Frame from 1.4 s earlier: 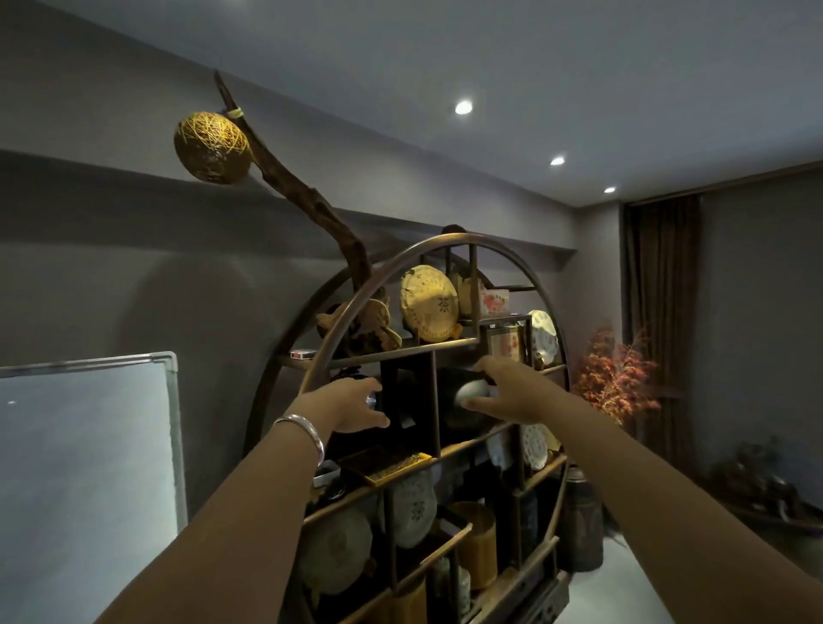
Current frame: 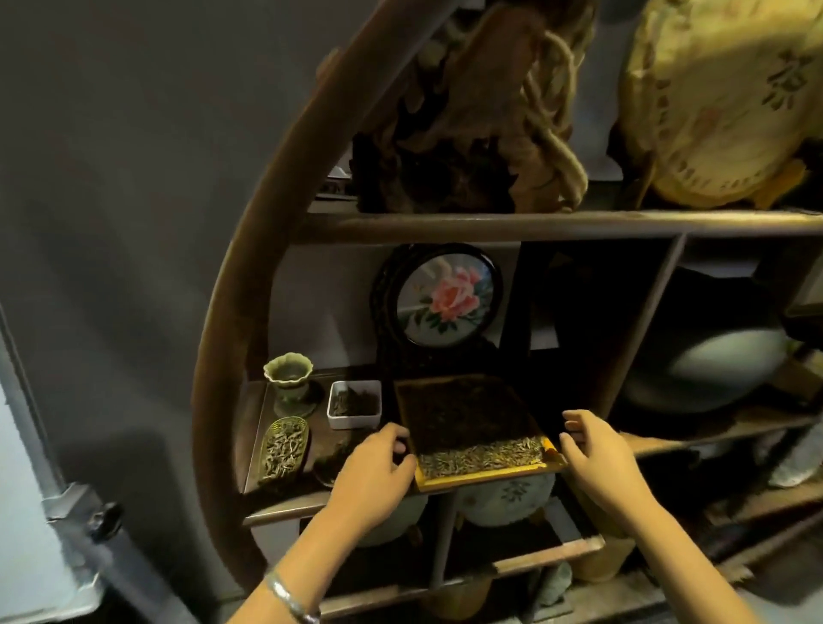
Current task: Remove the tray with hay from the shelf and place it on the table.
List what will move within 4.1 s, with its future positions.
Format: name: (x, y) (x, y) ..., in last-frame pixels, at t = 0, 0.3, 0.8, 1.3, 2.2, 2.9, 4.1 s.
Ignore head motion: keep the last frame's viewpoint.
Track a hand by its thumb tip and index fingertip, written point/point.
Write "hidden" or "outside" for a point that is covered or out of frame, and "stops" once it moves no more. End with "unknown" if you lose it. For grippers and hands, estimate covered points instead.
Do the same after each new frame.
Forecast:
square bamboo tray: (471, 431) (470, 427) (473, 437) (473, 449) (473, 459) outside hidden
pile of dried hay strands: (471, 434) (473, 426) (480, 436) (480, 448) (482, 458) outside hidden
left hand: (414, 451)/(410, 427) (419, 458)/(413, 451) (422, 480)/(417, 483) (414, 486)/(412, 484) (408, 496)/(410, 490) outside unknown
right hand: (560, 434)/(564, 413) (554, 444)/(559, 447) (560, 466)/(560, 475) (557, 459)/(551, 457) (554, 471)/(545, 479) outside unknown

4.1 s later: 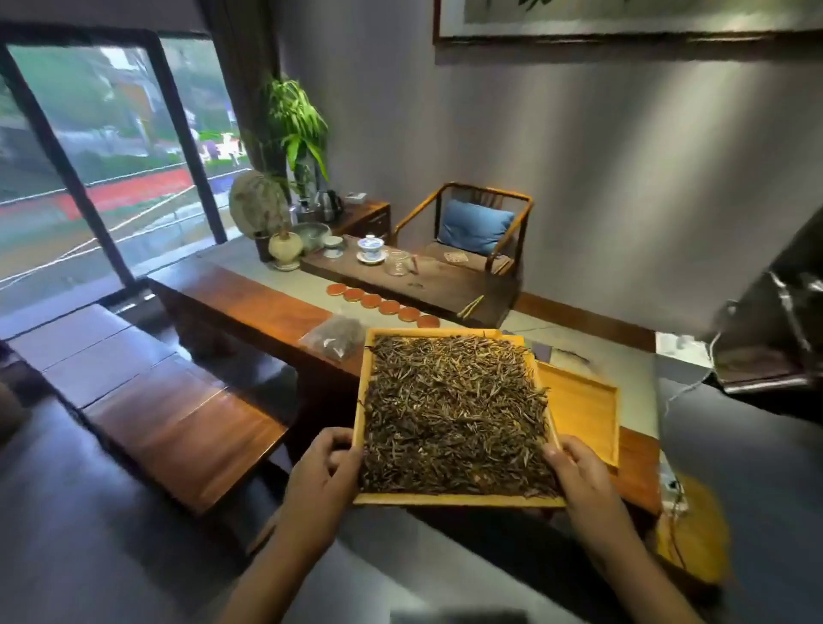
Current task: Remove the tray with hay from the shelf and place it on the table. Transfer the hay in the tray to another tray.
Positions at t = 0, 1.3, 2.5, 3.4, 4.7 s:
square bamboo tray: (454, 414) (574, 372) (538, 402) stops
pile of dried hay strands: (454, 416) (574, 372) (532, 403) (535, 399) (538, 424)
left hand: (361, 446)/(367, 447) (510, 383)/(518, 374) (486, 404)/(495, 399) stops
right hand: (544, 445)/(529, 446) (629, 406)/(623, 402) (548, 405)/(547, 386) (546, 381)/(551, 377) (555, 384)/(557, 379)

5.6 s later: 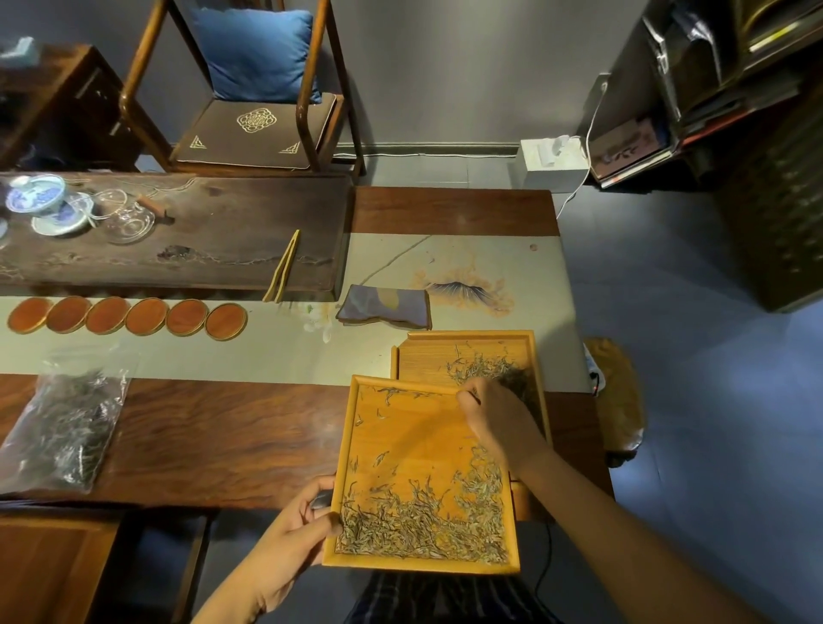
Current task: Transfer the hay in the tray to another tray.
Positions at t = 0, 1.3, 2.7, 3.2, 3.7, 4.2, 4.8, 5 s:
square bamboo tray: (424, 472) (430, 464) (422, 454) (425, 448) (420, 461) (426, 466) (408, 460) (405, 462)
pile of dried hay strands: (435, 512) (493, 387) (496, 384) (512, 402) (496, 375) (509, 391) (501, 388) (501, 388)
left hand: (347, 536)/(359, 495) (349, 522)/(361, 478) (334, 510)/(351, 477) (339, 507)/(354, 473) (333, 523)/(352, 484) (340, 527)/(357, 486) (315, 527)/(336, 495) (313, 537)/(333, 498)
right hand: (465, 409)/(465, 404) (448, 413)/(450, 398) (473, 394)/(471, 394) (462, 475)/(459, 463) (480, 393)/(476, 386) (427, 407)/(421, 389) (496, 382)/(486, 379) (506, 370)/(492, 370)

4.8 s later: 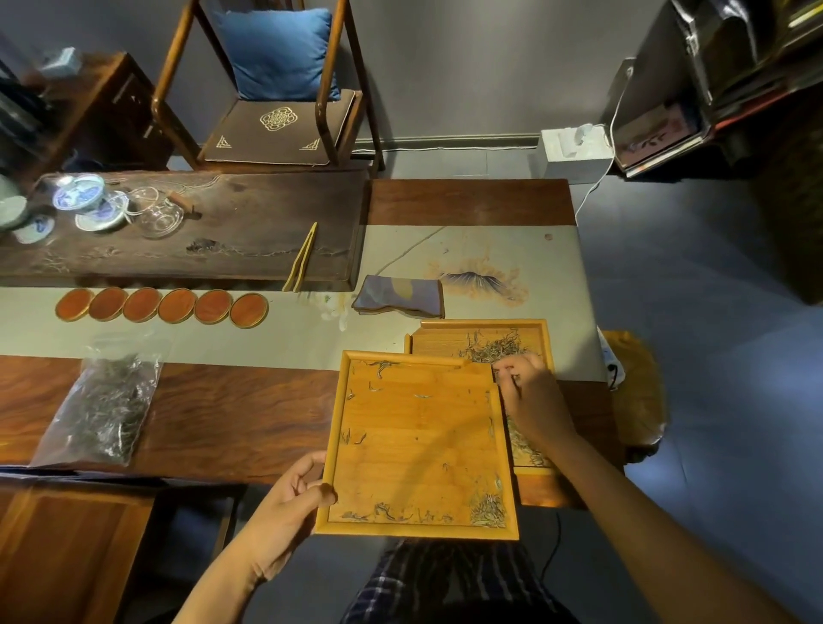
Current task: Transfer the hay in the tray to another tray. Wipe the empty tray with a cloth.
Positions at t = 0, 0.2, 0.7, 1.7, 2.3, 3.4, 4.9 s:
square bamboo tray: (418, 443) (415, 444) (428, 446) (427, 419) (459, 428) (443, 432) (441, 413)
gray folded cloth: (399, 295) (399, 295) (390, 291) (430, 336) (393, 396) (443, 400) (392, 445)
left hand: (329, 502)/(349, 473) (327, 511)/(345, 475) (346, 492)/(360, 461) (348, 478)/(360, 443) (383, 482)/(388, 446) (367, 487)/(377, 451) (365, 459)/(372, 429)
right hand: (505, 368)/(496, 366) (515, 356)/(501, 356) (396, 306)/(398, 281) (421, 302)/(412, 275) (387, 375)/(392, 366) (448, 366)/(449, 354) (395, 452)/(376, 439)

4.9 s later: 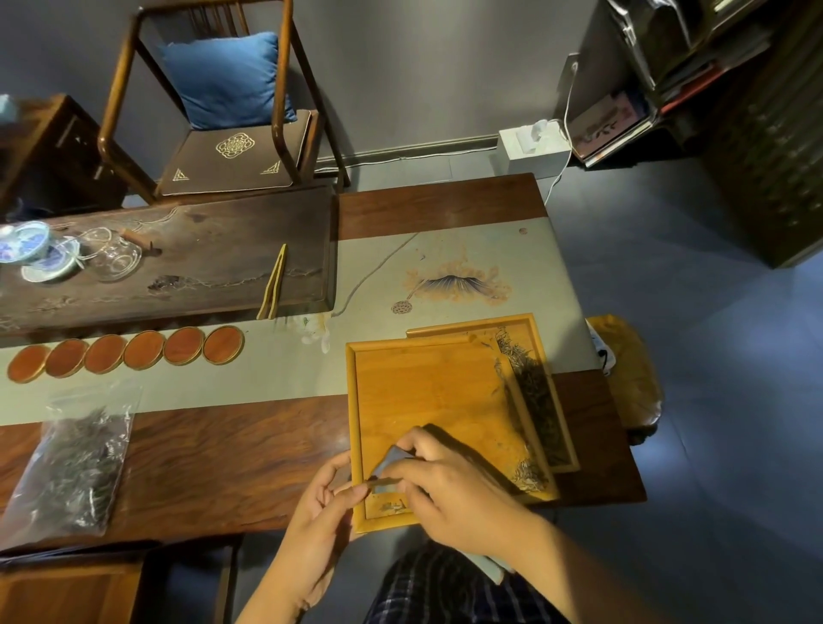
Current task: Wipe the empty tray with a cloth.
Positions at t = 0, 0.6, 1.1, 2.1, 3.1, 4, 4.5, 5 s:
square bamboo tray: (441, 426) (428, 424) (439, 422) (423, 421) (413, 416) (428, 412) (436, 414) (438, 420)
gray folded cloth: (393, 468) (444, 477) (379, 466) (503, 404) (500, 452) (437, 429) (370, 451) (381, 415)
left hand: (367, 488)/(370, 454) (349, 479)/(356, 451) (354, 471)/(360, 442) (338, 469)/(348, 441) (327, 464)/(341, 434) (344, 459)/(355, 429) (350, 453)/(362, 427) (358, 455)/(364, 428)
right hand: (398, 476)/(376, 464) (454, 471)/(430, 475) (387, 472)/(369, 468) (509, 409)/(484, 402) (508, 457)/(484, 450) (442, 442)/(423, 424) (381, 465)/(354, 447) (387, 430)/(366, 413)

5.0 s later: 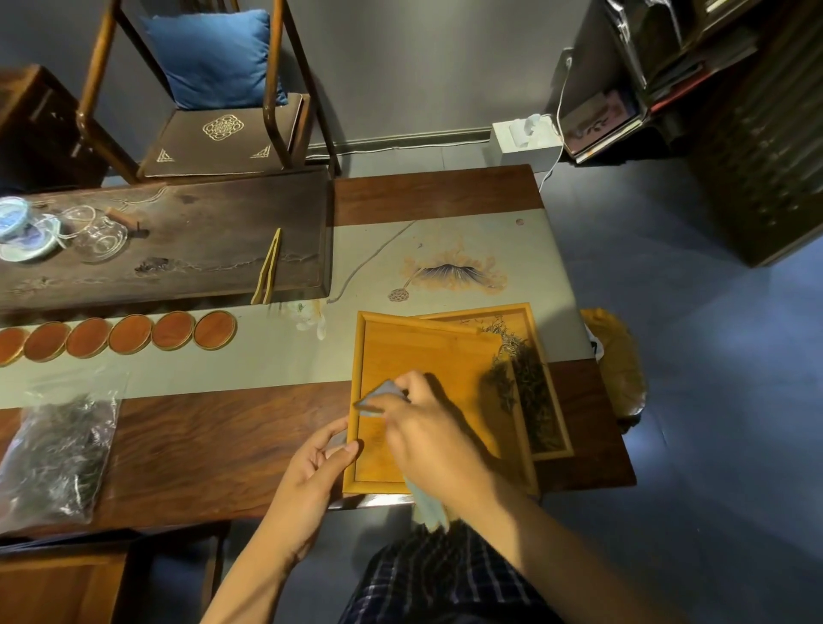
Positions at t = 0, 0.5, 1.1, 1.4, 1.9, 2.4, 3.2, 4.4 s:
square bamboo tray: (440, 405) (428, 416) (415, 403) (418, 397) (406, 399) (418, 415) (414, 413) (400, 380)
gray folded cloth: (383, 399) (438, 392) (503, 456) (507, 445) (489, 417) (486, 395) (491, 417) (484, 391)
left hand: (360, 439)/(365, 413) (348, 459)/(360, 430) (327, 446)/(342, 421) (331, 446)/(345, 417) (321, 444)/(337, 417) (327, 453)/(346, 426) (325, 451)/(340, 421) (316, 424)/(328, 394)
right hand: (389, 414)/(368, 397) (437, 354)/(430, 342) (509, 462)/(485, 460) (508, 452)/(490, 448) (494, 421)/(469, 413) (489, 402)/(469, 396) (496, 424)/(477, 415) (483, 395)/(469, 381)

